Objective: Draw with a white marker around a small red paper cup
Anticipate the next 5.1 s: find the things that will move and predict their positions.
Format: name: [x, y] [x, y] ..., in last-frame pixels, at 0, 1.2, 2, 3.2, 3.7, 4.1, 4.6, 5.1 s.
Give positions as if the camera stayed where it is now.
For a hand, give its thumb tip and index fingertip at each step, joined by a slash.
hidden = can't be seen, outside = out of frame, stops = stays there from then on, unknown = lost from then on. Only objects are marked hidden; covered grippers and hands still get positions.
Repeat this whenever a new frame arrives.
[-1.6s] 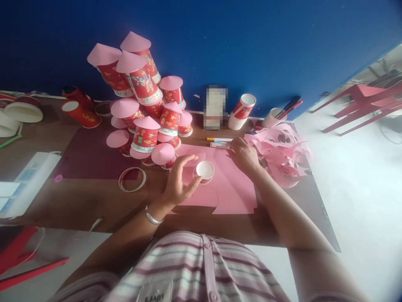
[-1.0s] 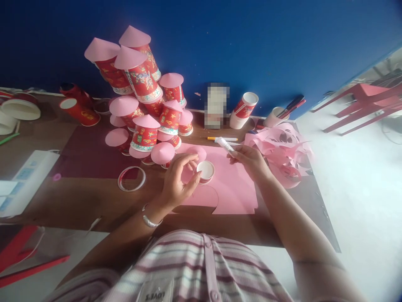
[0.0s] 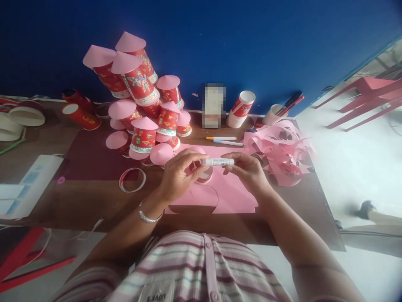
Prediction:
short white marker with printed label: [219, 162] [235, 151] [225, 160] [221, 152] stops
white marker with teal end: [229, 143] [229, 143] [229, 143] [229, 143] [229, 143] [224, 140] [227, 142] [223, 151]
light blue marker cap: [217, 141] [217, 141] [217, 141] hidden hidden hidden [218, 140] [228, 133]
left hand: [208, 165]/[209, 158] [212, 149]/[212, 144] [215, 162]/[216, 158] [205, 182]/[199, 157] [206, 181]/[202, 161] [208, 179]/[201, 164] [207, 181]/[203, 162] [203, 185]/[197, 157]
right hand: [225, 168]/[222, 159] [235, 150]/[233, 149] [227, 161]/[223, 160] [246, 157]/[243, 161] [239, 152]/[237, 150] [237, 139]/[233, 140] [238, 145]/[236, 142] [226, 161]/[228, 162]

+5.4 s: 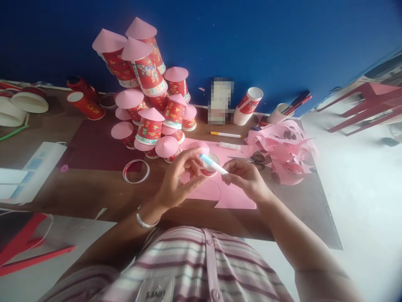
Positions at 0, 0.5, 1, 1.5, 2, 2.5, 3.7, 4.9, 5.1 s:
short white marker with printed label: [230, 146] [230, 146] [230, 146] [230, 146] [230, 146] [224, 141] [230, 135] stops
white marker with teal end: [215, 165] [231, 170] [320, 166] [266, 185] [245, 168] [228, 137] [235, 159] [247, 182] [243, 188]
light blue marker cap: [205, 159] [207, 172] [189, 169] [201, 167] [225, 170] hidden [230, 140] stops
left hand: [207, 177]/[204, 151] [209, 177]/[211, 171] [191, 172]/[194, 167] [198, 165]/[197, 167] [210, 181]/[208, 176] [212, 176]/[208, 151] [205, 154]/[215, 155] [207, 158]/[217, 160] [207, 160]/[217, 159]
right hand: [223, 177]/[225, 175] [233, 170]/[223, 167] [305, 162]/[297, 162] [255, 187]/[253, 177] [233, 173]/[227, 173] [230, 149]/[223, 146] [215, 176]/[222, 165] [236, 182]/[231, 175] [229, 184]/[227, 184]

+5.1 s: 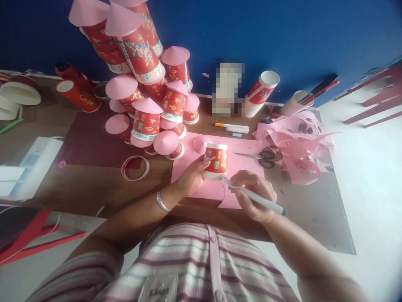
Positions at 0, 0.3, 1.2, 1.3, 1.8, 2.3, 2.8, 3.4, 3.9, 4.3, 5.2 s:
white marker with teal end: [254, 197] [253, 199] [247, 202] [247, 203] [249, 199] [247, 200] stops
right hand: [235, 187]/[233, 188] [235, 184]/[236, 189] [229, 185]/[228, 190] [230, 185]/[229, 189] [229, 182]/[229, 188] [226, 187]/[230, 190] [228, 185]/[228, 188] [225, 185]/[224, 190] [227, 186]/[227, 192] [227, 185]/[227, 191] [226, 183]/[226, 188]

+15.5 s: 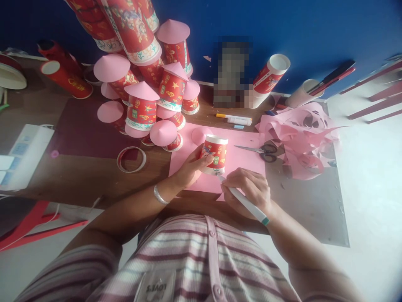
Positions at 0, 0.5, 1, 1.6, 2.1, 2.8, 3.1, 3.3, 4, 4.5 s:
white marker with teal end: [245, 201] [245, 201] [252, 203] [256, 199] [249, 200] [245, 200] stops
right hand: [225, 180]/[225, 188] [225, 180]/[224, 188] [230, 184]/[230, 190] [230, 188]/[232, 193] [225, 188]/[227, 192] [224, 181]/[222, 186] stops

